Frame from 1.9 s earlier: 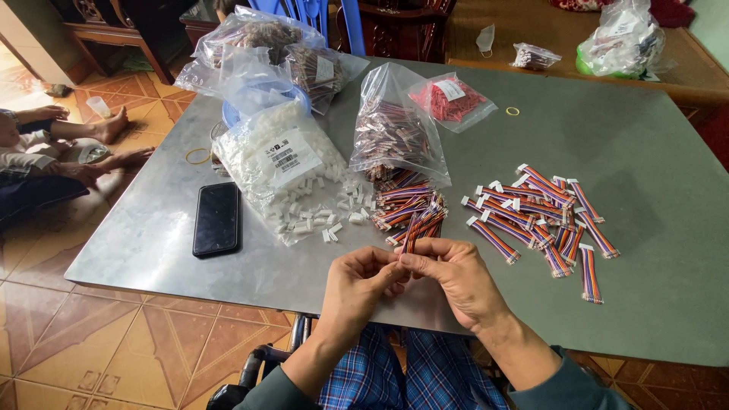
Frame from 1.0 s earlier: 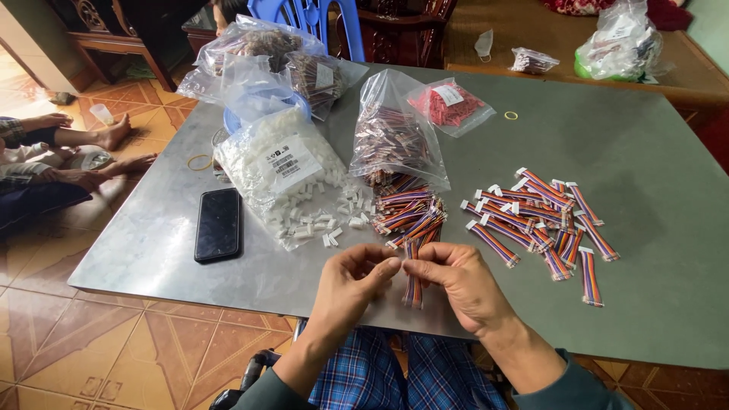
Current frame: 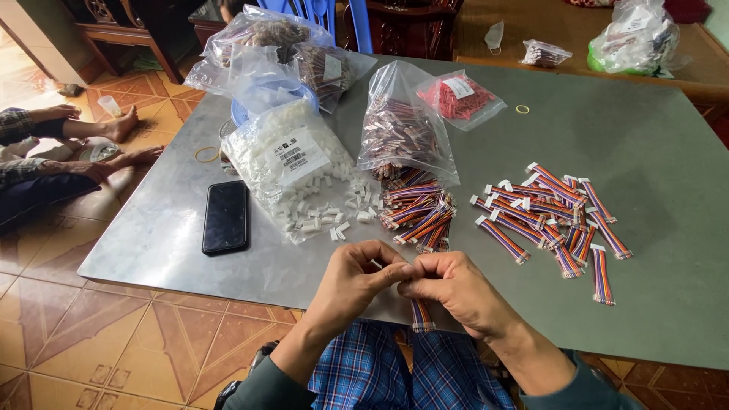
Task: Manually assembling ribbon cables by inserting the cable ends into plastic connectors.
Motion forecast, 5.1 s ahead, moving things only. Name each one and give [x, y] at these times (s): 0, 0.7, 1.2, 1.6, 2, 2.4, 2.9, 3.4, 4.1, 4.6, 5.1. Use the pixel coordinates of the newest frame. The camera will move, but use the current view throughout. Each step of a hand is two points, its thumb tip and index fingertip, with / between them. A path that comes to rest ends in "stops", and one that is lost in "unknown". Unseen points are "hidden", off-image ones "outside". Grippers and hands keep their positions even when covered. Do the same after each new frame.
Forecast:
multicolored ribbon cable: [419, 305] [412, 262] [407, 254] [426, 255] [422, 252] [419, 243] [416, 247] [419, 248] stops
small white plastic connector: [341, 233] [341, 233] [341, 233] [331, 234] [373, 239] [400, 240] [405, 243] [409, 246] [413, 251] stops
left hand: [413, 266]/[405, 274] [407, 255]/[400, 260] [403, 248]/[403, 258] [342, 235]/[343, 231] [387, 243]/[381, 233] [400, 242]/[401, 234] [401, 241]/[405, 234] [406, 246]/[410, 236] [408, 260]/[411, 243] stops
right hand: [397, 285]/[401, 289] [405, 265]/[411, 282] [404, 260]/[402, 268] [419, 246]/[421, 255] [418, 249]/[420, 255] [419, 248]/[423, 259] [416, 254]/[417, 261] [423, 255]/[422, 262] [422, 262]/[428, 270] [426, 262]/[428, 263] [427, 257]/[428, 263]

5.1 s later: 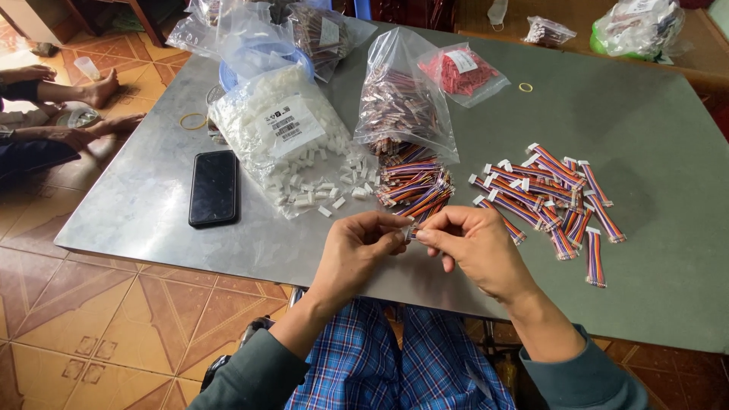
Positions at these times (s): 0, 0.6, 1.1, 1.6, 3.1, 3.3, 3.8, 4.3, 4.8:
left hand: [399, 238]/[408, 223] [400, 235]/[407, 221] [400, 237]/[407, 222] [399, 235]/[405, 220] [399, 234]/[406, 220] [397, 236]/[404, 220] [396, 234]/[403, 219] [398, 235]/[403, 220] [403, 221]/[404, 233]
right hand: [424, 236]/[425, 242] [416, 238]/[415, 235] [414, 237]/[416, 240] [413, 245]/[418, 250] [414, 234]/[415, 241] [410, 234]/[413, 241] [408, 244]/[408, 246] [409, 241]/[408, 245] [408, 232]/[405, 235]

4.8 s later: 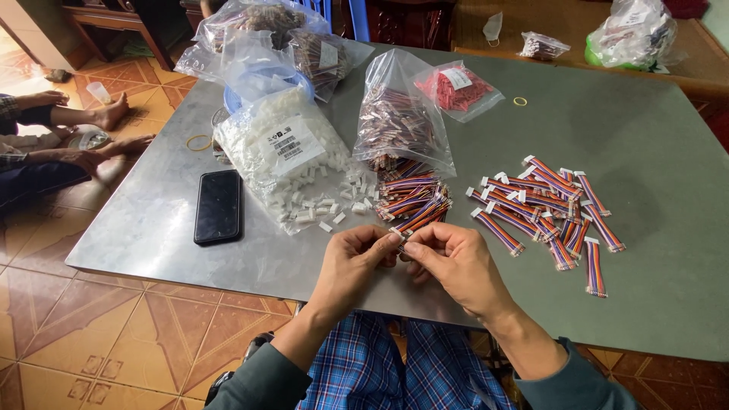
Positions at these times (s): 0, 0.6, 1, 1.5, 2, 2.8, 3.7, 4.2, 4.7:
multicolored ribbon cable: [411, 243] [408, 243] [410, 249] [408, 251] [509, 229] stops
multicolored ribbon cable: hidden hidden hidden hidden [407, 229] [410, 225] [419, 252] [409, 282] [421, 288]
small white plastic connector: [400, 237] [402, 236] [405, 237] [405, 241] [437, 234] [483, 224] stops
left hand: [402, 234]/[403, 246] [396, 235]/[401, 253] [400, 234]/[402, 254] [398, 238]/[398, 259] [397, 226]/[393, 232] [405, 253]/[408, 263] [410, 260]/[413, 269] [403, 252]/[399, 255] [413, 248]/[406, 254]
right hand: [406, 245]/[404, 248] [408, 242]/[404, 255] [405, 257]/[403, 259] [401, 256]/[402, 270] [450, 240]/[443, 231] [403, 245]/[403, 243] [409, 245]/[412, 248] [390, 265]/[393, 273] [398, 273]/[406, 277]

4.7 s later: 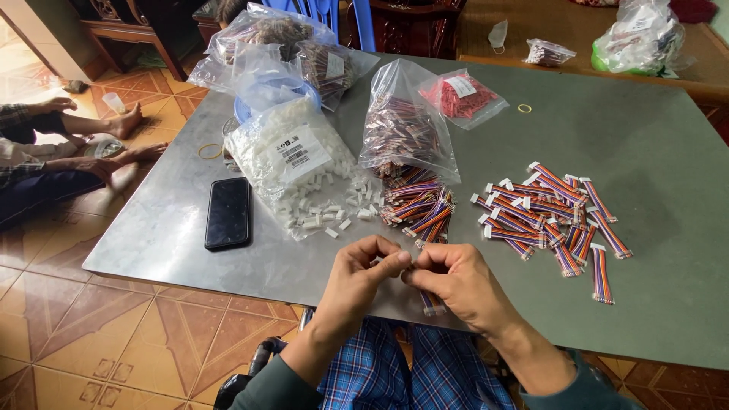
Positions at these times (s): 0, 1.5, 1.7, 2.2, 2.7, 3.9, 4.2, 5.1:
multicolored ribbon cable: [426, 294] [419, 246] [417, 244] [414, 250] [417, 250] [417, 250] [415, 250] [409, 245]
small white plastic connector: [331, 232] [390, 243] [399, 242] [404, 245] [406, 247] [407, 251] [405, 251] [398, 248]
left hand: [418, 254]/[411, 260] [399, 249]/[390, 229] [397, 241]/[404, 232] [399, 243]/[406, 233] [402, 245]/[410, 236] [401, 257]/[408, 242] [402, 256]/[407, 242] [394, 251]/[400, 235]
right hand: [404, 278]/[411, 283] [417, 253]/[418, 264] [418, 250]/[417, 260] [417, 254]/[416, 263] [416, 255]/[417, 266] [417, 260]/[423, 274] [414, 256]/[413, 263] [408, 245]/[405, 252]

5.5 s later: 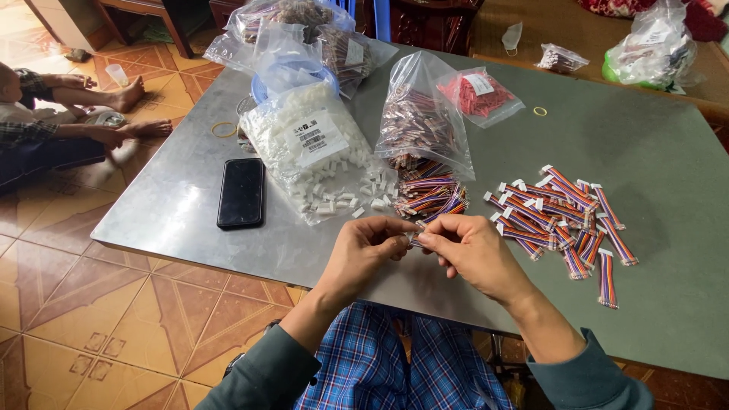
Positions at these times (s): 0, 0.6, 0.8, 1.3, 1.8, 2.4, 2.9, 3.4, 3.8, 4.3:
multicolored ribbon cable: [420, 238] [424, 238] [431, 241] [431, 248] [444, 266] [442, 253] [458, 254] [472, 262] [465, 253] [437, 245]
multicolored ribbon cable: hidden hidden hidden hidden hidden hidden hidden [425, 203] [417, 220] [419, 218]
small white plastic connector: [410, 239] [411, 236] [416, 238] [421, 243] [422, 243] [427, 241] [441, 240] [452, 236] [445, 233] [420, 235]
left hand: [407, 241]/[414, 226] [406, 240]/[412, 227] [411, 241]/[416, 228] [421, 233]/[422, 249] [418, 234]/[418, 256] [422, 234]/[420, 255] [425, 237]/[421, 243] [411, 201]/[410, 198] [394, 229]/[394, 222] [409, 231]/[410, 229]
right hand: [420, 238]/[418, 247] [418, 246]/[417, 251] [423, 249]/[422, 254] [422, 248]/[418, 253] [422, 243]/[417, 253] [417, 253]/[413, 257] [441, 249]/[436, 257] [443, 246]/[442, 253] [438, 243]/[438, 249] [420, 247]/[420, 245]

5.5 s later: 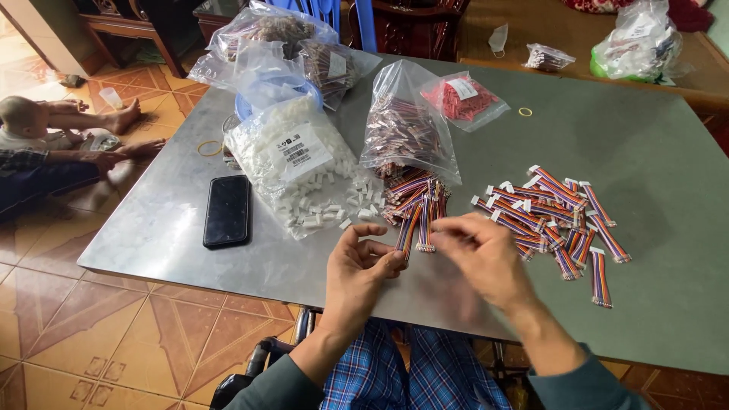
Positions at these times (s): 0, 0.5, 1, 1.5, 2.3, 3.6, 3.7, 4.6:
multicolored ribbon cable: [407, 233] [414, 236] [416, 240] [422, 255] [419, 293] [416, 251] stops
small white plastic connector: [345, 224] [345, 224] [345, 224] [345, 224] [345, 224] hidden hidden [396, 242]
left hand: [403, 252]/[384, 232] [414, 264]/[399, 229] [416, 269]/[399, 223] [422, 285]/[420, 247] [411, 262]/[404, 266] [368, 241]/[351, 224] [354, 233]/[340, 222] [404, 247]/[400, 240]
right hand: [430, 239]/[432, 230] [398, 257]/[400, 258] [396, 259]/[403, 261] [414, 252]/[421, 262] [398, 274]/[404, 285] [409, 249]/[409, 260] [409, 250]/[410, 260] [413, 246]/[412, 253]

